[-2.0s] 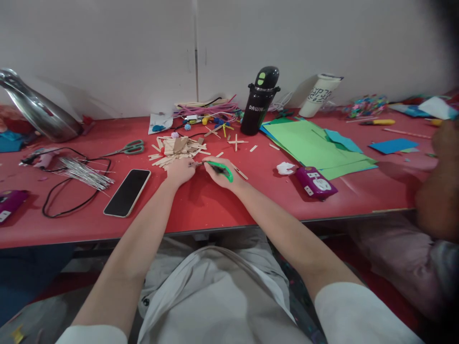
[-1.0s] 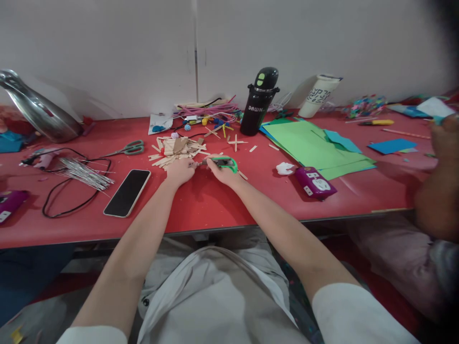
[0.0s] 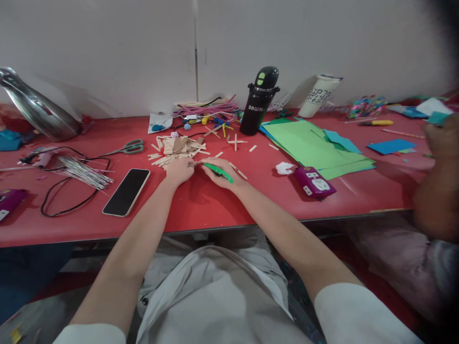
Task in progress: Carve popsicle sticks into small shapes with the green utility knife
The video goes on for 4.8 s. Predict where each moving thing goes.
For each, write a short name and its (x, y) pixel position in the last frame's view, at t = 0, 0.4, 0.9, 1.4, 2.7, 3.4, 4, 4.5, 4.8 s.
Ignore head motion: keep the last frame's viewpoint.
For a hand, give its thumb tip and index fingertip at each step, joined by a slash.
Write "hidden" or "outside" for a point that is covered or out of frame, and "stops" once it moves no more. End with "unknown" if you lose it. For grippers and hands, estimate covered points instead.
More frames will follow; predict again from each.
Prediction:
green utility knife: (217, 170) (220, 166) (221, 167) (224, 162) (221, 158) (225, 156) (220, 164) stops
wooden popsicle stick: (196, 163) (196, 163) (197, 165) (198, 166) (200, 174) (201, 174) (200, 175) (201, 169) (200, 168)
left hand: (194, 164)/(194, 170) (194, 164)/(194, 170) (196, 164)/(194, 171) (196, 164)/(194, 170) (200, 171)/(196, 172) (199, 170)/(196, 171) (200, 168)/(195, 170) (195, 169)/(195, 171) (199, 168)/(194, 171)
right hand: (204, 166)/(199, 165) (204, 162)/(200, 164) (205, 164)/(206, 169) (208, 158)/(208, 165) (207, 159)/(209, 167) (212, 158)/(211, 167) (206, 163)/(209, 170) (209, 158)/(211, 165) (208, 157)/(208, 165)

